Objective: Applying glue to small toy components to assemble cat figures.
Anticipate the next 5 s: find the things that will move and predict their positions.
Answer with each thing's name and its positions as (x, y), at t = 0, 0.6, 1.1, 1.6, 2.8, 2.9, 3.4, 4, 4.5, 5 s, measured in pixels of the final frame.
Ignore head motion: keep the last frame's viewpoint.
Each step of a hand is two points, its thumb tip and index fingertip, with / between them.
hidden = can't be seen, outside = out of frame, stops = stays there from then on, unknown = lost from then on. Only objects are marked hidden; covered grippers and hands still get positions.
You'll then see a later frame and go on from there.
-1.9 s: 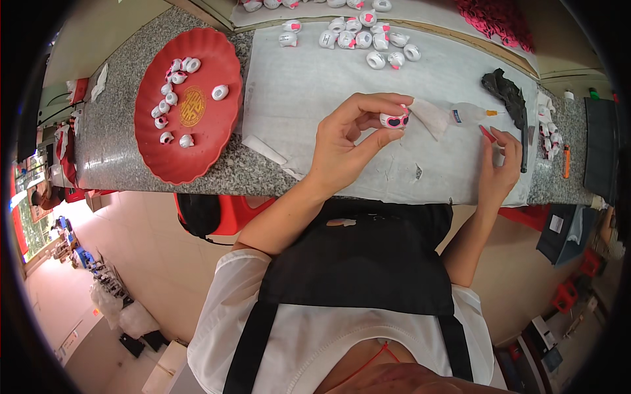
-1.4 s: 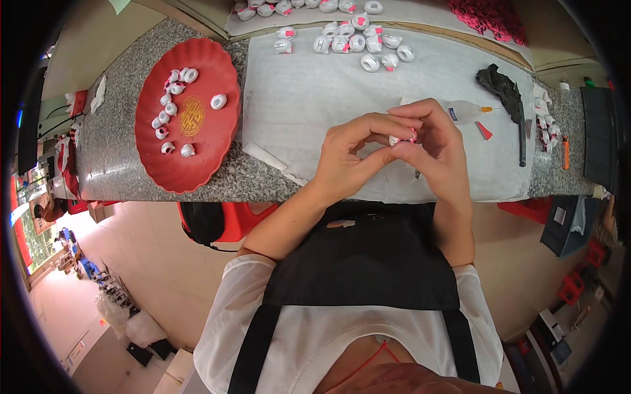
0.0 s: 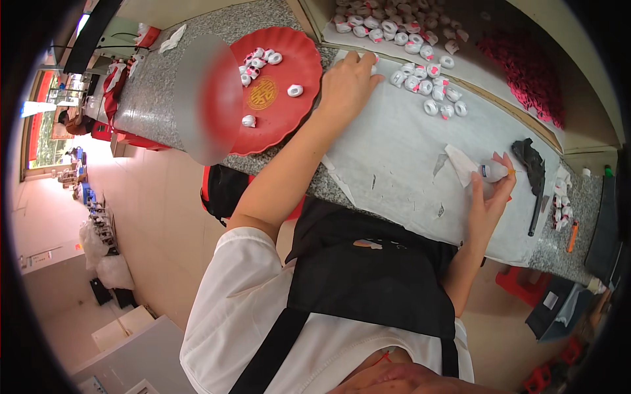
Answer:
white cat head figure: (373, 69) (445, 142) (445, 151) (445, 156) (447, 160) (446, 160) (445, 162) (443, 147) (441, 148) (441, 152)
glue bottle with orange nozzle: (494, 171) (513, 193) (505, 214) (492, 217) (491, 223) (491, 222) (488, 222) (517, 209) (505, 63) (487, 56)
left hand: (372, 75)/(366, 63) (440, 151)/(440, 127) (438, 166)/(439, 139) (439, 172)/(437, 140) (438, 177)/(444, 146) (439, 178)/(444, 147) (439, 181)/(446, 153) (436, 168)/(436, 136) stops
right hand: (482, 175)/(509, 158) (510, 201)/(525, 175) (495, 231)/(522, 213) (462, 233)/(509, 223) (470, 234)/(504, 228) (467, 234)/(506, 228) (453, 233)/(503, 225) (503, 211)/(528, 206) (497, 68)/(498, 55) (488, 63)/(477, 47)

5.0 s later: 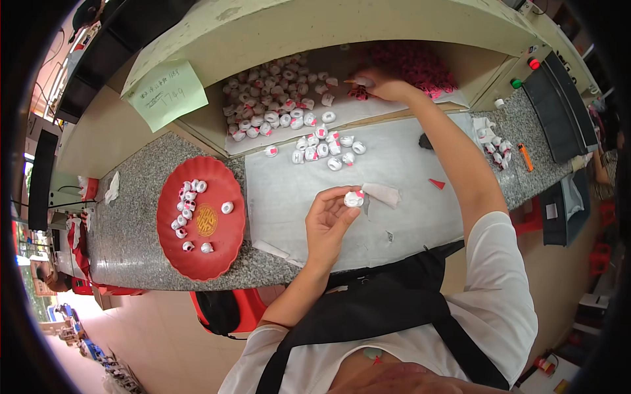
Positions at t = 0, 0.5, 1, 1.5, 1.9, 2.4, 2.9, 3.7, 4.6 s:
white cat head figure: (354, 199) (339, 197) (333, 202) (359, 199) (362, 202) (364, 204) (374, 212) (372, 208) (367, 215)
glue bottle with orange nozzle: (363, 82) (341, 90) (410, 130) (421, 194) (405, 203) (404, 202) (403, 207) stops
tiny pink sunglasses: hidden hidden hidden (387, 203) (370, 215) (370, 212) (374, 219) (375, 215) (373, 223)
left hand: (357, 210)/(347, 190) (347, 207)/(334, 187) (343, 211)/(331, 188) (361, 210)/(351, 187) (364, 215)/(360, 195) (367, 217)/(363, 196) (370, 224)/(369, 205) (369, 219)/(372, 200) (371, 227)/(370, 207)
right hand: (367, 87)/(352, 78) (347, 101)/(345, 90) (393, 142)/(393, 134) (394, 205)/(399, 199) (381, 214)/(384, 208) (379, 213)/(383, 198) (378, 222)/(378, 201) stops

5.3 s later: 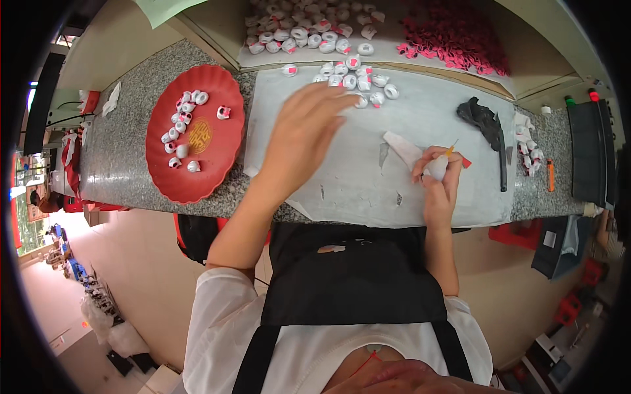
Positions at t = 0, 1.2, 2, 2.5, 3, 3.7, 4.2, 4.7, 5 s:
white cat head figure: (391, 92) (380, 148) (382, 150) (383, 152) (386, 155) (373, 142) (366, 139) (355, 137) (365, 144)
glue bottle with orange nozzle: (437, 166) (449, 193) (438, 203) (440, 202) (434, 201) (458, 175) (417, 53) (433, 73) (450, 166)
left hand: (331, 120)/(342, 100) (378, 161)/(373, 133) (382, 166)/(377, 134) (382, 167)/(379, 135) (387, 170)/(384, 140) (377, 161)/(370, 131) (369, 156)/(361, 127) (356, 150)/(351, 121) (365, 158)/(360, 127)
right hand: (427, 178)/(438, 153) (431, 203)/(467, 183) (409, 212)/(454, 194) (416, 215)/(456, 194) (412, 212)/(451, 191) (440, 180)/(469, 167) (412, 58)/(417, 46) (421, 78)/(428, 69) (425, 158)/(427, 146)

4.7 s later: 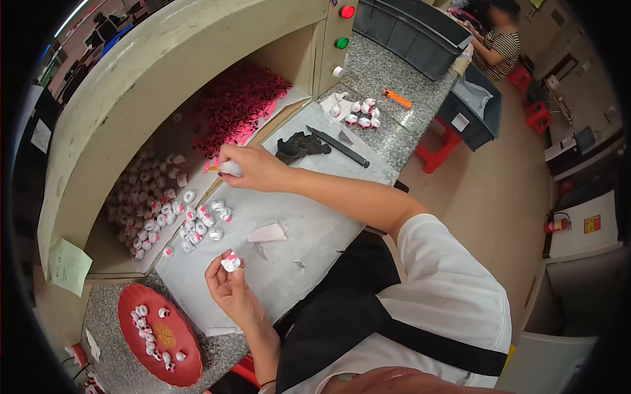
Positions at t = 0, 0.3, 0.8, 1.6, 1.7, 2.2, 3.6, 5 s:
white cat head figure: (231, 262) (239, 260) (255, 257) (258, 257) (255, 257) (270, 260) (266, 264) hidden
white cat head figure: (225, 214) (225, 214) (225, 214) (225, 214) (225, 214) (225, 214) (225, 214) (240, 246)
glue bottle with orange nozzle: (231, 168) (298, 212) (299, 232) (293, 236) (292, 238) (286, 240) (288, 243) (299, 211)
tiny pink sunglasses: hidden (275, 228) (278, 258) (268, 258) (261, 261) (275, 265) (271, 267) hidden
left hand: (238, 270)/(218, 256) (247, 269)/(225, 255) (264, 265)/(245, 251) (265, 266)/(249, 252) (263, 267)/(249, 251) (269, 271)/(263, 257) (266, 273)/(257, 259) (245, 255)/(235, 235)
right hand: (228, 181)/(226, 169) (279, 227)/(272, 219) (283, 253)/(285, 245) (276, 252)/(275, 241) (277, 256)/(271, 241) (277, 267)/(266, 251) (276, 266)/(263, 251) (301, 214)/(287, 192)

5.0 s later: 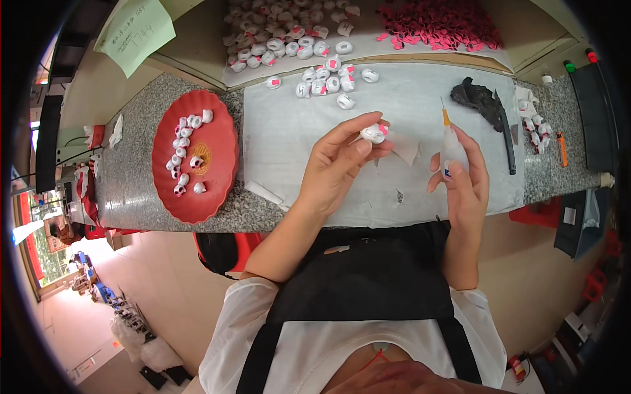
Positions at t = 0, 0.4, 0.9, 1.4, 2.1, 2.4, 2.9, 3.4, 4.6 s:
white cat head figure: (375, 133) (371, 147) (370, 148) (371, 149) (373, 150) (375, 151) (378, 155) (376, 151) (370, 145)
glue bottle with orange nozzle: (453, 156) (475, 168) (435, 202) (433, 201) (438, 203) (434, 204) (428, 203) (437, 198) (427, 135)
left hand: (372, 146)/(376, 118) (369, 158)/(370, 128) (372, 163)/(365, 129) unknown
right hand: (456, 160)/(454, 128) (470, 176)/(487, 155) (408, 216)/(453, 193) (405, 217)/(450, 192) (408, 214)/(455, 193) (404, 217)/(450, 195) (405, 220)/(446, 193) (418, 204)/(457, 187) (401, 136)/(399, 126)

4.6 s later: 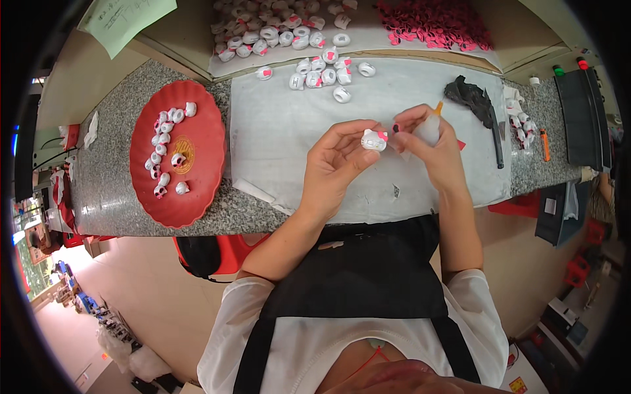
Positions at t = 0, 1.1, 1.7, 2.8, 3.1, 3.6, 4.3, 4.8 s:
white cat head figure: (374, 140) (379, 147) (383, 149) (391, 155) (393, 157) (357, 129) (373, 140) (185, 141)
glue bottle with orange nozzle: (428, 131) (429, 158) (427, 161) (420, 159) (422, 159) (428, 146) (445, 149) (437, 141)
tiny pink sunglasses: (396, 129) (387, 165) (384, 158) (391, 162) (393, 166) (364, 135) (379, 148) hidden
white tissue: (396, 144) (396, 144) (396, 144) (396, 144) (396, 144) (396, 144) (414, 139) (398, 141)
left hand: (376, 153)/(369, 121) (378, 161)/(376, 134) (382, 166)/(383, 138) (385, 168)/(390, 144) (388, 169)/(394, 150) (359, 141)/(355, 120) (371, 150)/(371, 127) (211, 132)/(197, 118)
right hand: (402, 132)/(400, 122) (405, 162)/(409, 160) (401, 165)/(406, 150) (395, 168)/(398, 145) (398, 169)/(398, 147) (411, 146)/(414, 135) (416, 146)/(425, 141) (432, 146)/(436, 126)

